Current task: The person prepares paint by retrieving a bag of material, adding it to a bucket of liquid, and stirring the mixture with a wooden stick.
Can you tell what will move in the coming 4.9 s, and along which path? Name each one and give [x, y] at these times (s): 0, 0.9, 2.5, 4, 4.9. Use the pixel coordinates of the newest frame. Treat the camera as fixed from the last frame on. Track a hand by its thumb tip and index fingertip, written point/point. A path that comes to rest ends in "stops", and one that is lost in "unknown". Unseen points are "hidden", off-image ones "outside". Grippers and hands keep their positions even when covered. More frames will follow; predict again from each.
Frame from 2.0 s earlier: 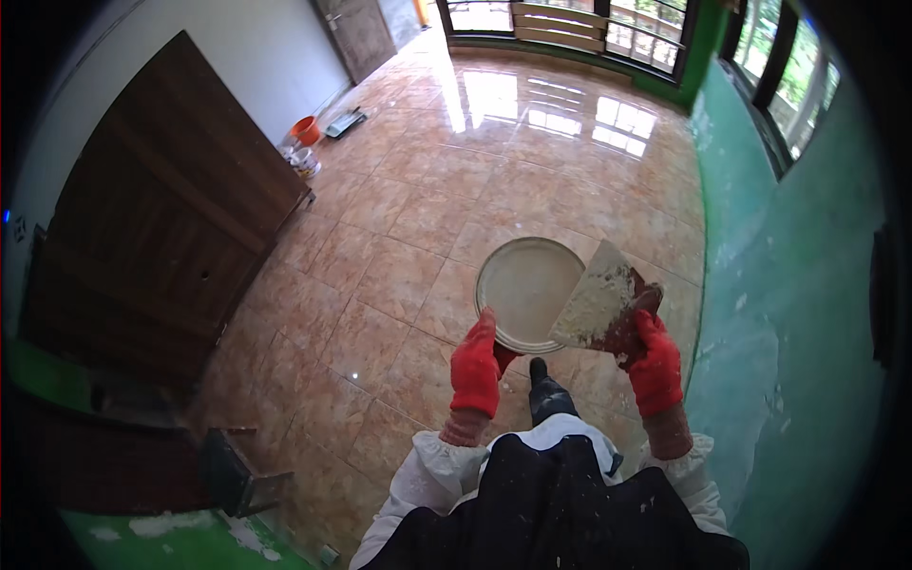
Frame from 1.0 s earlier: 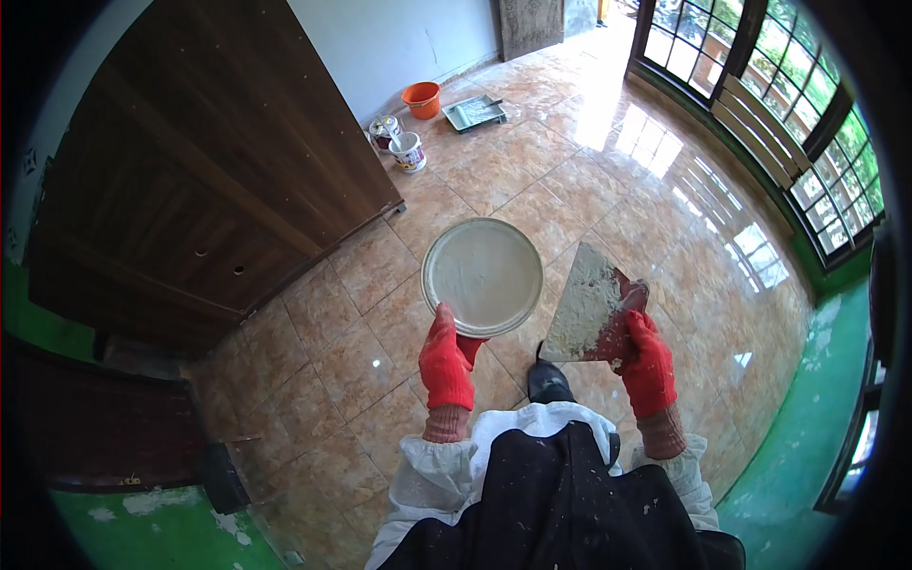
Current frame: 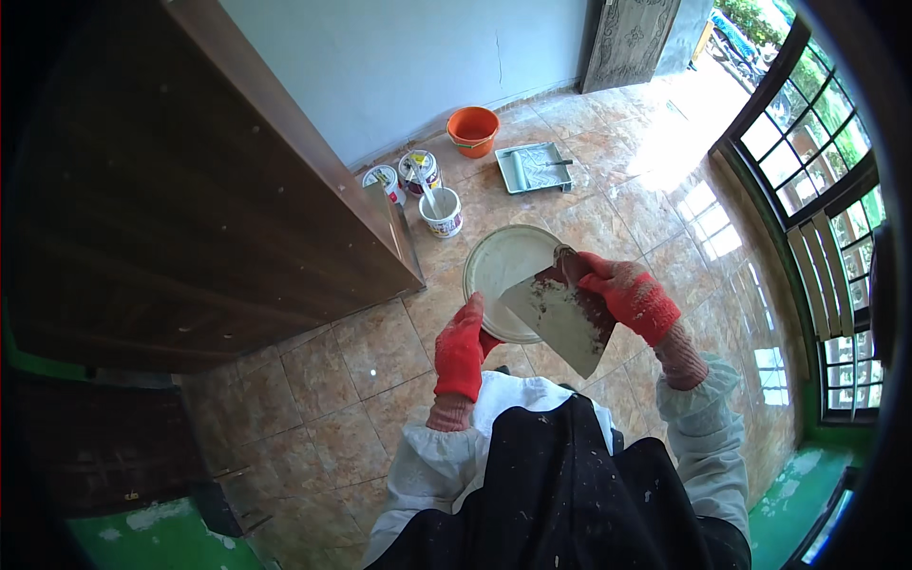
round white bucket lid: [516, 281] [494, 142] [477, 219] [469, 241] [469, 241]
wide red putty scraper: [561, 311] [525, 150] [483, 199] [493, 220] [487, 235]
left hand: [473, 303]/[482, 298] [468, 104]/[473, 111] [477, 213]/[478, 214] [478, 225]/[473, 229] [451, 197]/[444, 199]
right hand: [587, 285]/[579, 260] [506, 72]/[503, 77] [488, 182]/[487, 184] [490, 202]/[485, 202] [477, 155]/[472, 155]

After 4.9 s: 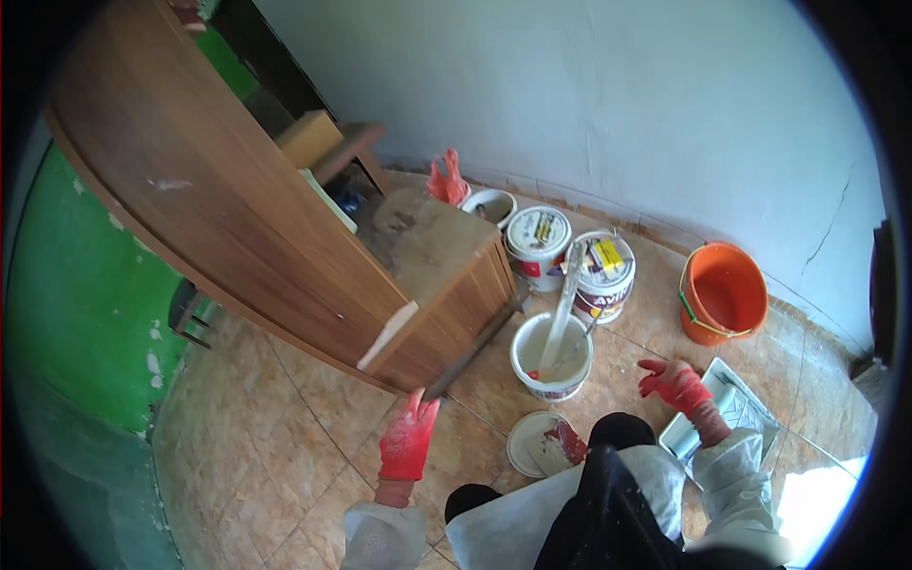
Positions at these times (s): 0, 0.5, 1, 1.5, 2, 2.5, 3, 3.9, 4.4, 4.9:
large red plastic bag: [447, 181] [447, 181] [447, 181] [425, 171] [422, 106] [623, 210] [657, 378] [649, 388] [653, 395] [655, 399]
left hand: [437, 411]/[425, 396] [444, 159]/[421, 148] [421, 132]/[408, 127] [409, 135]/[397, 130] [430, 142]/[412, 136] [501, 290]/[479, 277] [632, 397]/[627, 371] [640, 420]/[640, 418] [653, 426]/[658, 417] [639, 397]/[637, 392]
right hand: [645, 384]/[640, 365] [476, 98]/[487, 80] [420, 103]/[436, 86] [393, 101]/[394, 105] [397, 25]/[396, 32] [590, 68]/[583, 77] [663, 358]/[658, 364] [663, 398]/[664, 392] [655, 392]/[652, 390] [688, 388]/[668, 382]

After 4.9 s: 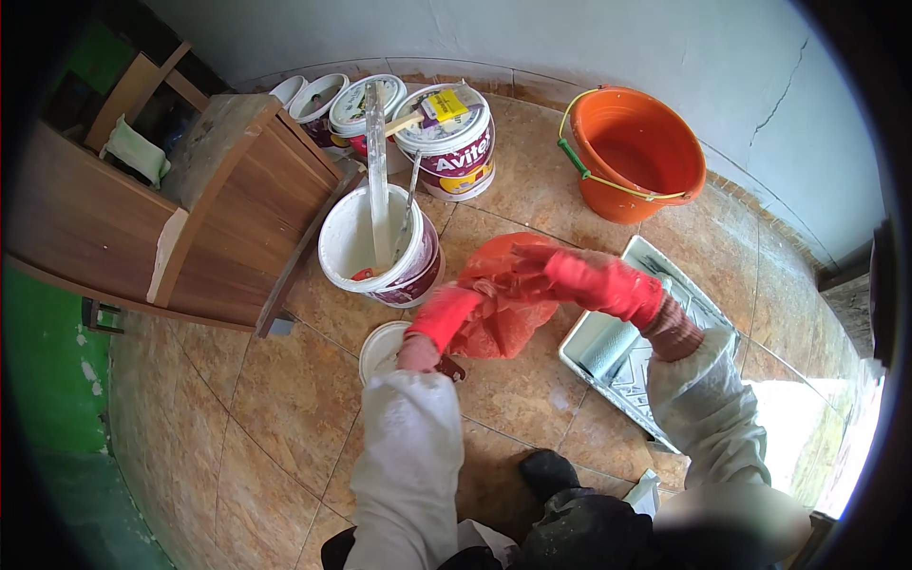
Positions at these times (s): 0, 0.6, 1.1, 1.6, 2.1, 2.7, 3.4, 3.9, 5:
large red plastic bag: [503, 296] [538, 316] [538, 316] [504, 300] [500, 298] [507, 296] [497, 301] [499, 314] hidden
small red plastic bag of powder: hidden hidden hidden hidden hidden hidden [513, 289] [521, 285] [494, 312]
left hand: [489, 295]/[489, 286] [515, 341]/[515, 346] [538, 386]/[536, 372] [515, 321]/[493, 301] [506, 281]/[506, 286] [507, 279]/[504, 285] [487, 292]/[485, 290] [495, 292]/[483, 283] [515, 334]/[488, 301]
right hand: [563, 262]/[521, 254] [643, 298]/[532, 312] [611, 362]/[524, 380] [522, 302]/[538, 295] [526, 285]/[521, 275] [524, 286]/[523, 272] [519, 285]/[515, 267] [540, 288]/[536, 266] [508, 276]/[492, 258]

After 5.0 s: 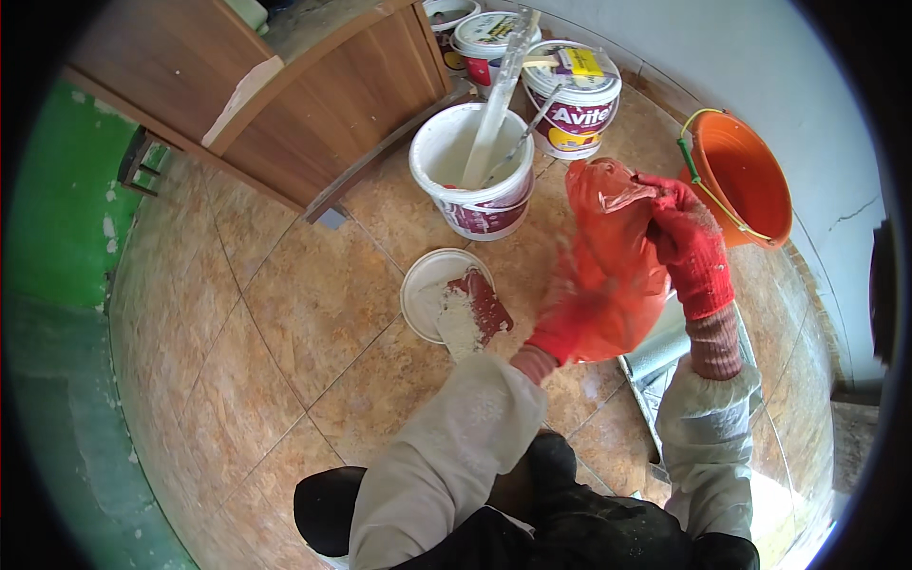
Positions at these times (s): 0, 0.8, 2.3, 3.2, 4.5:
wide red putty scraper: [467, 312] [467, 312] [483, 324] [471, 261] [462, 147]
small red plastic bag of powder: [613, 249] [389, 298] [292, 365] [299, 363] [327, 342]
left hand: [610, 286]/[596, 242] [396, 287]/[486, 283] [274, 359]/[286, 341] [284, 359]/[296, 341] [308, 346]/[326, 322]
right hand: [659, 209]/[645, 188] [520, 178]/[437, 80] [482, 355]/[484, 356] [493, 303]/[487, 302] [417, 113]/[431, 108]

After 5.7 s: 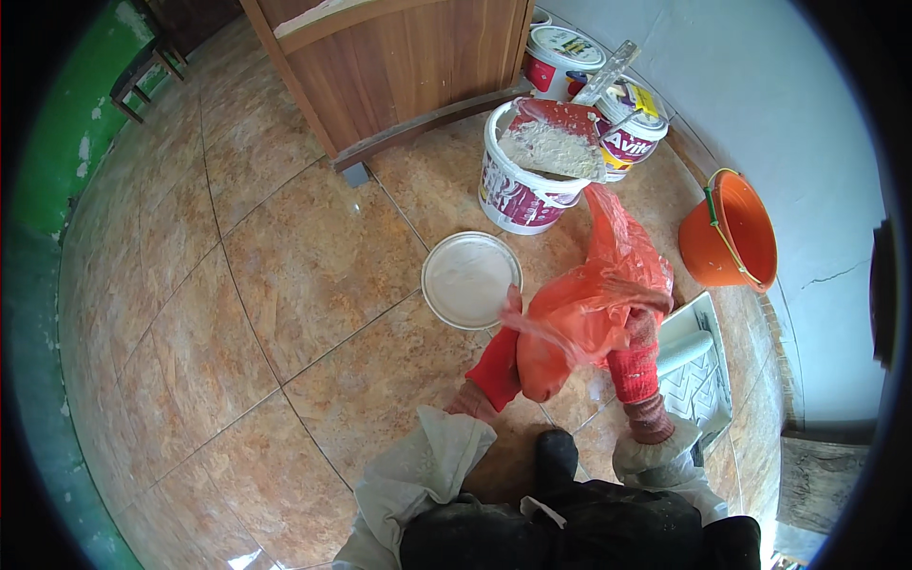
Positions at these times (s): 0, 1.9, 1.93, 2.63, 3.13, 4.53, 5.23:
small red plastic bag of powder: [573, 316] [464, 311] [463, 312] [465, 318] [462, 324] [454, 319] [467, 308]
left hand: [515, 298]/[562, 301] [449, 339]/[489, 323] [450, 340]/[488, 324] [462, 351]/[472, 329] [447, 342]/[466, 336] [458, 348]/[459, 332] [480, 345]/[472, 321]
right hand: [607, 314]/[605, 298] [482, 309]/[484, 306] [482, 310]/[483, 306] [475, 325]/[484, 314] [489, 329]/[488, 316] [479, 322]/[480, 319] [486, 319]/[495, 287]

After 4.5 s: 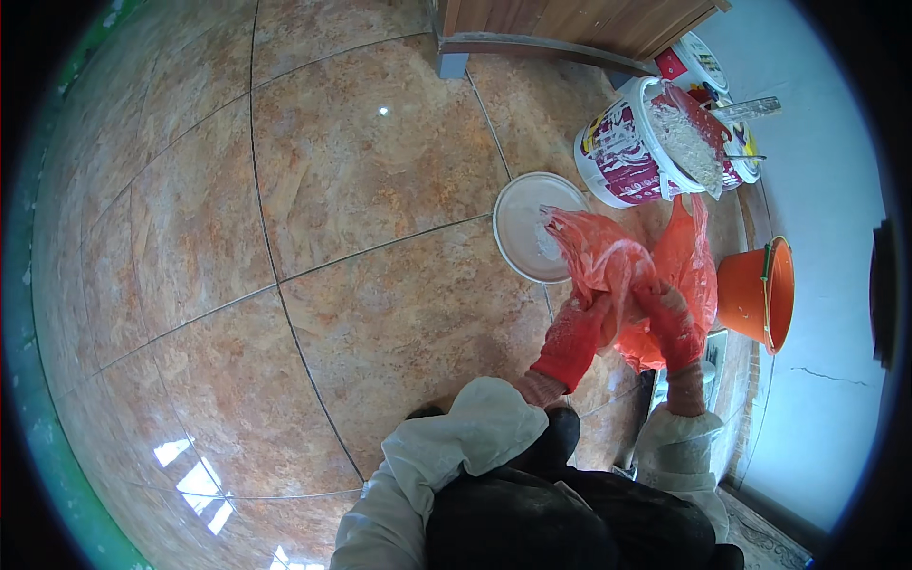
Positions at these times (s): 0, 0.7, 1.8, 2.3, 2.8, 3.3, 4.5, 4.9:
large red plastic bag: [687, 271] [687, 271] [687, 271] [687, 271] [687, 271] [687, 271] [719, 339] [714, 334]
small red plastic bag of powder: [608, 271] [624, 264] [663, 277] [703, 294] [820, 297] [829, 316] [831, 341] [840, 366]
left hand: [611, 307]/[606, 288] [624, 311]/[625, 281] [633, 304]/[628, 263] [672, 311]/[663, 291] [846, 280]/[832, 271] [855, 275]/[841, 262] [780, 356]/[781, 346] [790, 327]/[794, 321]
right hand: [641, 286]/[632, 282] [656, 287]/[663, 256] [681, 227]/[684, 184] [750, 269]/[756, 222] [845, 247]/[830, 189] [853, 260]/[847, 216] [854, 314]/[852, 294] [857, 350]/[858, 326]

